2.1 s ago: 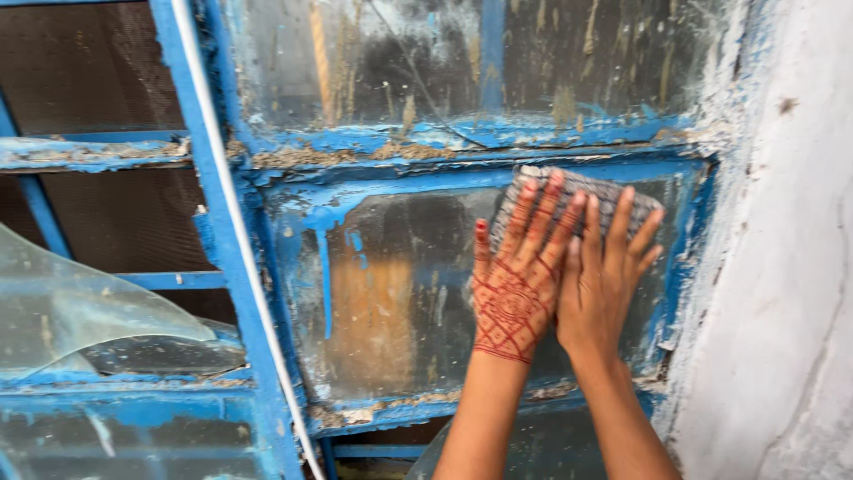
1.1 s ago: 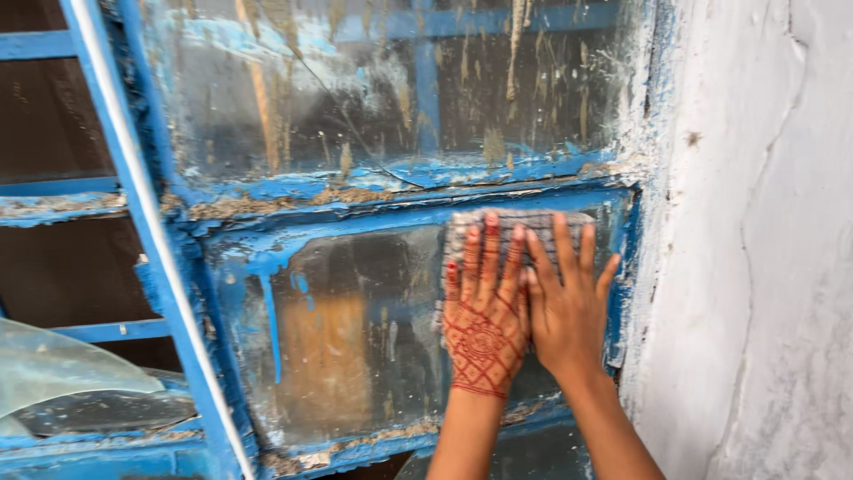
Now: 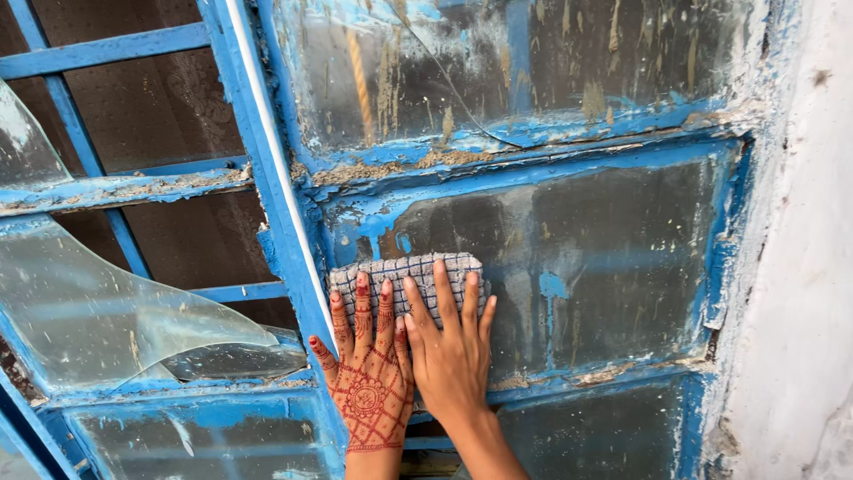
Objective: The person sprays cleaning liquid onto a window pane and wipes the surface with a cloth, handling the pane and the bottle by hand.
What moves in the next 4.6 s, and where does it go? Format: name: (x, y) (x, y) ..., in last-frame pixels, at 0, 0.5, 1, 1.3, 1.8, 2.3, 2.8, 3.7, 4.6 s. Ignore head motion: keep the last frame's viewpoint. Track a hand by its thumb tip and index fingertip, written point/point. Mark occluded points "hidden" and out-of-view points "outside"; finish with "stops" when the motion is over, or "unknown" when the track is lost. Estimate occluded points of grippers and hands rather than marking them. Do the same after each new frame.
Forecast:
grey checkered cloth: (407, 304) (629, 296) (644, 219) (642, 310) (520, 236) (416, 291) (641, 259) (419, 319) (578, 255)
left hand: (399, 326)/(384, 282) (635, 314)/(631, 268) (645, 232)/(648, 181) (642, 330)/(648, 286) (505, 249)/(502, 204) (416, 308)/(394, 268) (646, 276)/(638, 229) (407, 337)/(396, 293) (568, 267)/(564, 222)
right hand: (411, 322)/(407, 281) (642, 308)/(641, 269) (661, 228)/(664, 186) (650, 321)/(658, 287) (519, 243)/(521, 200) (428, 307)/(416, 269) (652, 275)/(656, 232) (416, 335)/(416, 292) (585, 270)/(586, 228)

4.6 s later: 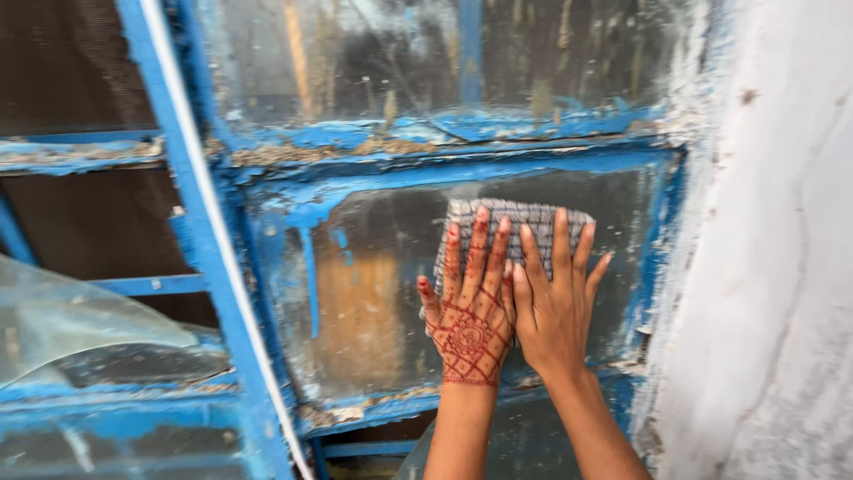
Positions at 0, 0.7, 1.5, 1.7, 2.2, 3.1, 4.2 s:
grey checkered cloth: (513, 256) (377, 232) (583, 247) (535, 283) (359, 301) (593, 242) (549, 235)
left hand: (503, 268)/(501, 222) (385, 240)/(356, 187) (594, 256)/(597, 209) (538, 291)/(536, 246) (367, 311)/(344, 268) (610, 241)/(604, 193) (556, 240)/(562, 190)
right hand: (520, 272)/(523, 230) (401, 246)/(384, 206) (613, 272)/(625, 230) (551, 305)/(569, 263) (383, 326)/(376, 283) (615, 253)/(623, 208) (564, 251)/(578, 206)

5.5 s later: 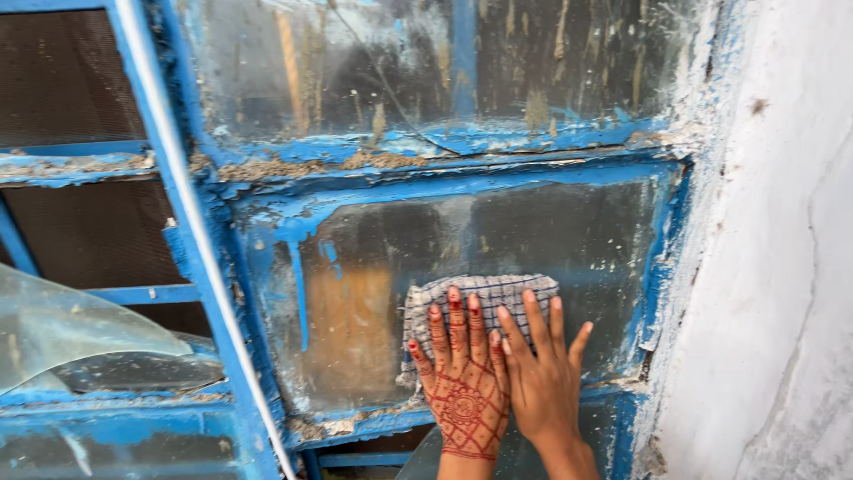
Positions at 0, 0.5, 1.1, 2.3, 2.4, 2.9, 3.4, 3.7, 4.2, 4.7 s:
grey checkered cloth: (480, 331) (593, 319) (369, 262) (587, 291) (576, 309) (362, 330) (430, 328) (570, 305) (485, 296) (388, 313)
left hand: (492, 336)/(469, 295) (602, 323)/(602, 279) (369, 273)/(346, 221) (606, 306)/(613, 259) (590, 326)/(597, 279) (364, 352)/(350, 304) (454, 338)/(430, 293) (595, 323)/(593, 275) (490, 311)/(494, 265) (411, 324)/(389, 281)
right hand: (509, 346)/(501, 309) (610, 332)/(621, 292) (383, 279)/(380, 233) (613, 320)/(626, 277) (594, 334)/(608, 295) (379, 357)/(383, 313) (467, 353)/(458, 309) (603, 336)/(607, 291) (499, 321)/(508, 279) (429, 338)/(406, 298)

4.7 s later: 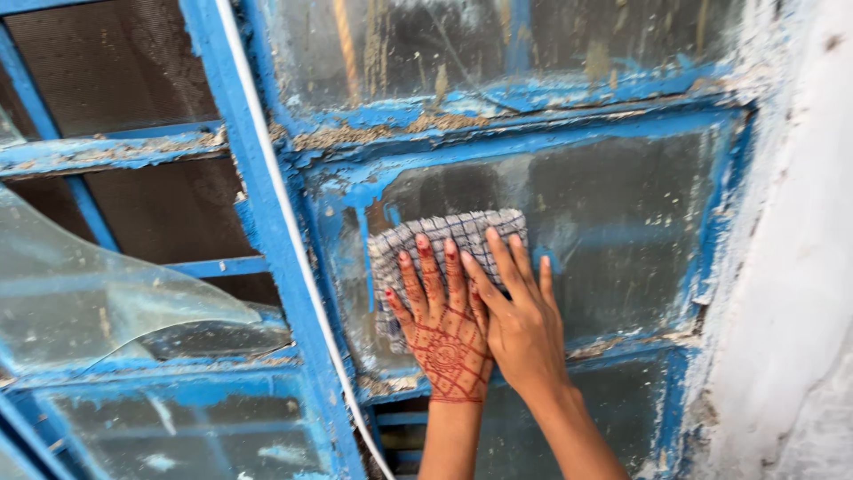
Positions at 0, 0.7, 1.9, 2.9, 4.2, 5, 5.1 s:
grey checkered cloth: (449, 273) (642, 202) (426, 296) (527, 228) (625, 267) (412, 283) (430, 283)
left hand: (471, 283)/(448, 243) (671, 218)/(683, 161) (444, 309)/(418, 271) (527, 238)/(522, 192) (634, 279)/(638, 234) (424, 298)/(402, 255) (447, 294)/(421, 251)
right hand: (489, 296)/(468, 258) (682, 223)/(697, 175) (457, 315)/(443, 274) (542, 231)/(534, 188) (643, 282)/(650, 242) (438, 303)/(420, 264) (462, 300)/(445, 263)

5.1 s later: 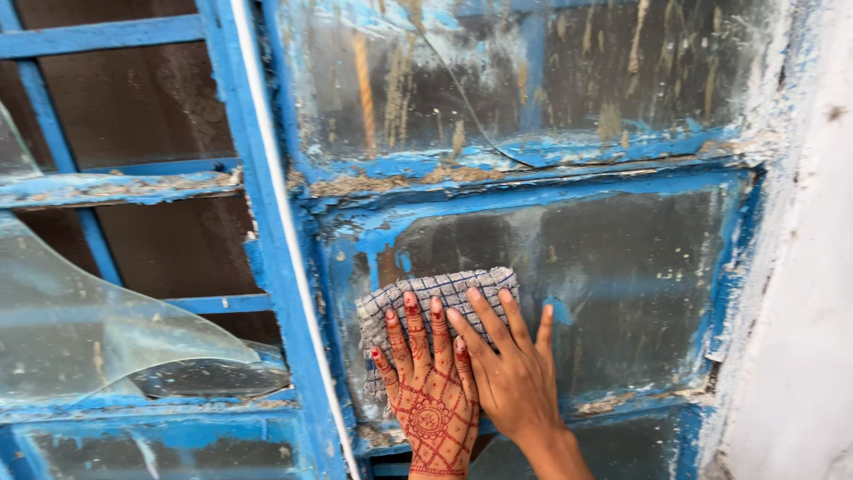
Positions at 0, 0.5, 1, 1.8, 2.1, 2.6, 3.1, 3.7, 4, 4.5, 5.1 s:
grey checkered cloth: (439, 331) (626, 331) (554, 304) (512, 249) (610, 245) (638, 351) (563, 285) (518, 264) (414, 301) (556, 338) (614, 321)
left hand: (455, 343)/(431, 298) (649, 344)/(641, 298) (553, 315)/(551, 270) (534, 256)/(517, 203) (635, 251)/(627, 197) (651, 365)/(652, 320) (563, 301)/(554, 255) (516, 273)/(508, 225) (417, 320)/(397, 272) (569, 353)/(553, 306) (619, 336)/(615, 293)
right hand: (471, 349)/(454, 311) (656, 350)/(653, 313) (567, 315)/(563, 274) (546, 261)/(531, 218) (650, 255)/(638, 212) (657, 369)/(658, 328) (581, 308)/(578, 265) (535, 277)/(535, 233) (433, 323)/(424, 282) (579, 356)/(575, 317) (630, 334)/(635, 293)

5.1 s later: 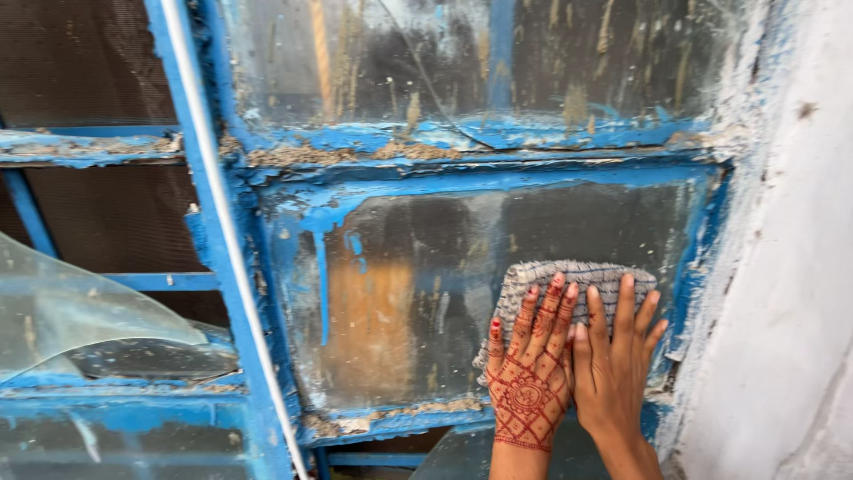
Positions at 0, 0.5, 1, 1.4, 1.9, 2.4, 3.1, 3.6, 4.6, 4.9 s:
grey checkered cloth: (568, 317) (356, 308) (557, 255) (588, 232) (350, 244) (481, 235) (597, 295) (385, 315) (591, 315) (553, 242)
left hand: (571, 333)/(570, 288) (356, 326)/(338, 276) (579, 268)/(575, 212) (589, 240)/(586, 187) (337, 252)/(305, 198) (494, 242)/(471, 186) (612, 313)/(620, 264) (379, 324)/(370, 274) (616, 323)/(617, 274) (563, 229)/(571, 175)
right hand: (583, 331)/(592, 290) (365, 326)/(367, 283) (594, 271)/(597, 230) (605, 240)/(622, 193) (353, 250)/(362, 198) (508, 239)/(509, 192) (624, 316)/(648, 279) (396, 331)/(401, 288) (623, 327)/(627, 287) (582, 240)/(590, 193)

